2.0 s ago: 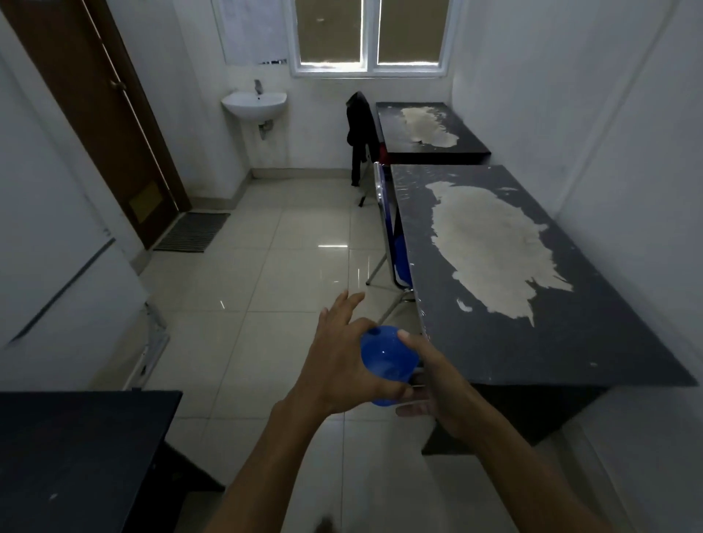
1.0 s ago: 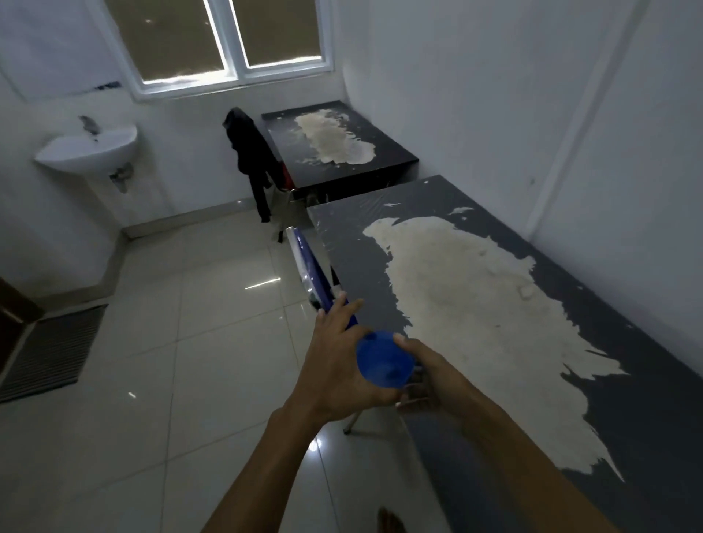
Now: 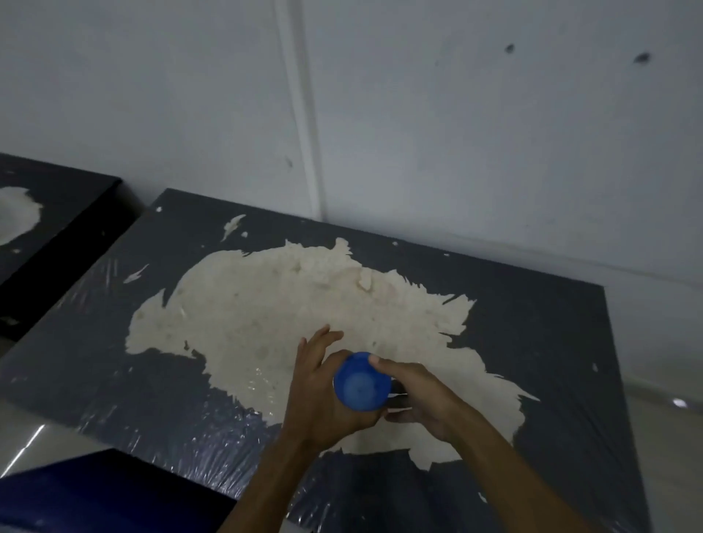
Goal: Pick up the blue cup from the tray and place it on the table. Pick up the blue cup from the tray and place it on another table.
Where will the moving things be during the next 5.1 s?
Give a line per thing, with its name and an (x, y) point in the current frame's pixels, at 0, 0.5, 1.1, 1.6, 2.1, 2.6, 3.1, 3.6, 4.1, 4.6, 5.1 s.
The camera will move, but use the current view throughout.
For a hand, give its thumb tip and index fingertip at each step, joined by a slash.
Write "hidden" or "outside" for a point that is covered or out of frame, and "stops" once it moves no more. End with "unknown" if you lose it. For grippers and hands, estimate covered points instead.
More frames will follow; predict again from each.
left hand: (385, 407)/(363, 355) (374, 403)/(357, 353) (374, 405)/(357, 356) (377, 414)/(351, 343) (491, 417)/(463, 347) outside unknown
right hand: (368, 358)/(365, 370) (387, 354)/(388, 366) (394, 368)/(401, 377) (413, 376)/(415, 380) (554, 488)/(570, 464) outside unknown

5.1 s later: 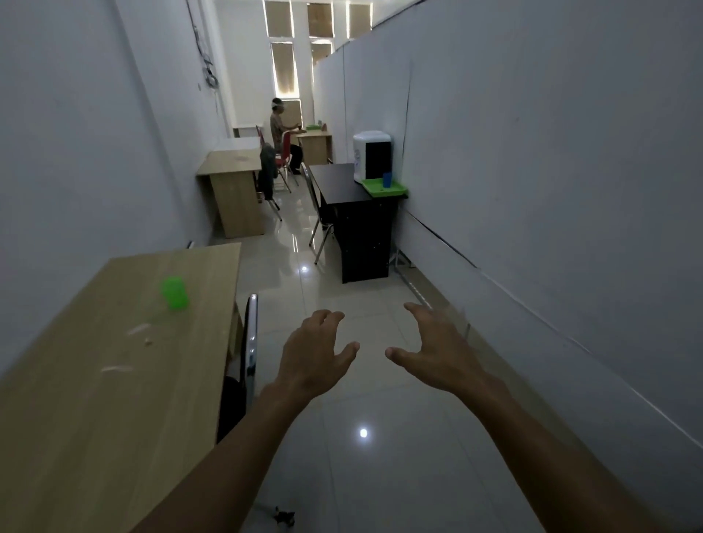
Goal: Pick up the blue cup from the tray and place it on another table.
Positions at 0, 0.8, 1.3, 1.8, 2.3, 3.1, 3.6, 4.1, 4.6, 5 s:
blue plastic cup: (387, 180) (387, 180) (387, 180) (387, 180) (387, 180) (387, 180) (388, 179) (388, 180) (388, 172) (395, 167)
left hand: (357, 341)/(340, 311) (377, 213)/(366, 204) (360, 178)/(354, 174) (363, 163)/(358, 163) (365, 158)/(362, 159) (374, 164)/(373, 165) (377, 170)/(376, 171) (376, 169)/(375, 170) (380, 162)/(380, 165) (390, 151)/(392, 161)
right hand: (386, 348)/(408, 299) (391, 216)/(401, 200) (375, 183)/(383, 174) (375, 168)/(381, 164) (376, 164)/(382, 161) (383, 168)/(390, 168) (380, 173)/(389, 174) (381, 175)/(388, 174) (379, 165)/(388, 165) (384, 160)/(395, 159)

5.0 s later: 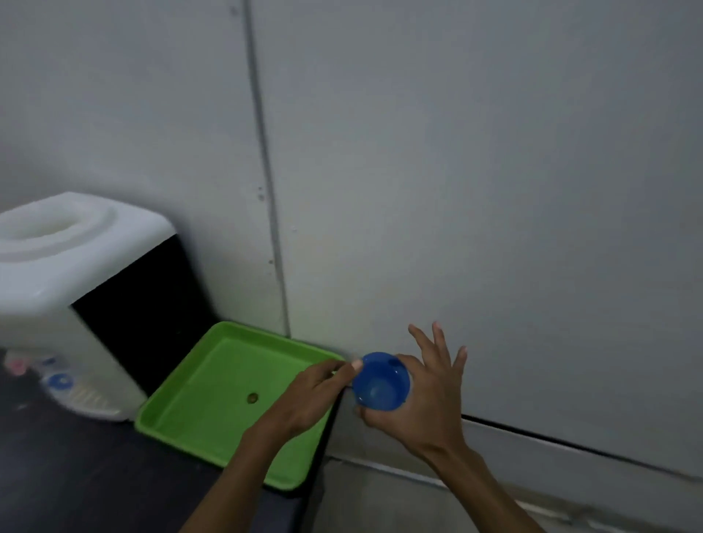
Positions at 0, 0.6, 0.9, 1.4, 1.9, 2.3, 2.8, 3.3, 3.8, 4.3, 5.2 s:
blue plastic cup: (380, 382) outside outside hidden hidden hidden hidden hidden hidden hidden hidden
left hand: (358, 360)/(364, 375) outside outside unknown
right hand: (356, 410)/(380, 365) outside outside unknown

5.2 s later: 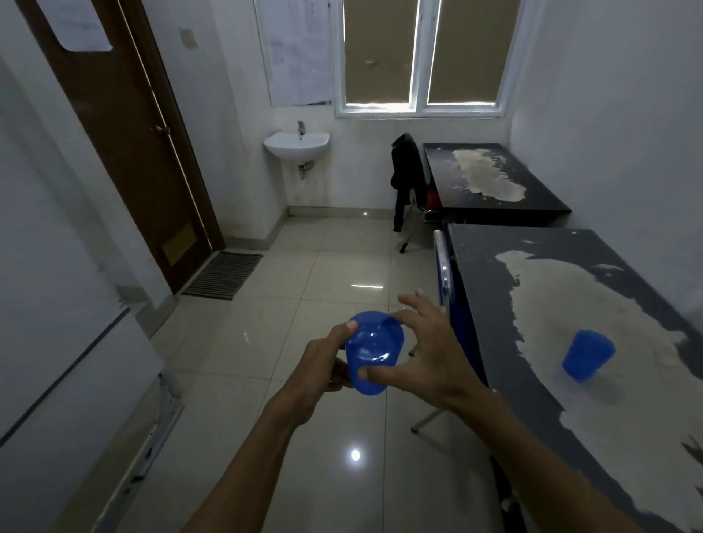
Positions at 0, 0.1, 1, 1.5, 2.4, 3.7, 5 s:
blue plastic cup: (373, 349) (376, 316) (357, 182) (360, 148) (400, 126) (470, 139) (473, 157)
left hand: (350, 325)/(366, 342) (355, 292)/(369, 313) (347, 169)/(353, 182) (353, 137)/(358, 150) (399, 117)/(403, 125) (474, 138)/(472, 142) (476, 155)/(476, 158)
right hand: (364, 373)/(381, 318) (366, 336)/(383, 289) (350, 185)/(363, 173) (355, 149)/(364, 142) (394, 128)/(408, 125) (461, 138)/(474, 135) (467, 154)/(479, 157)

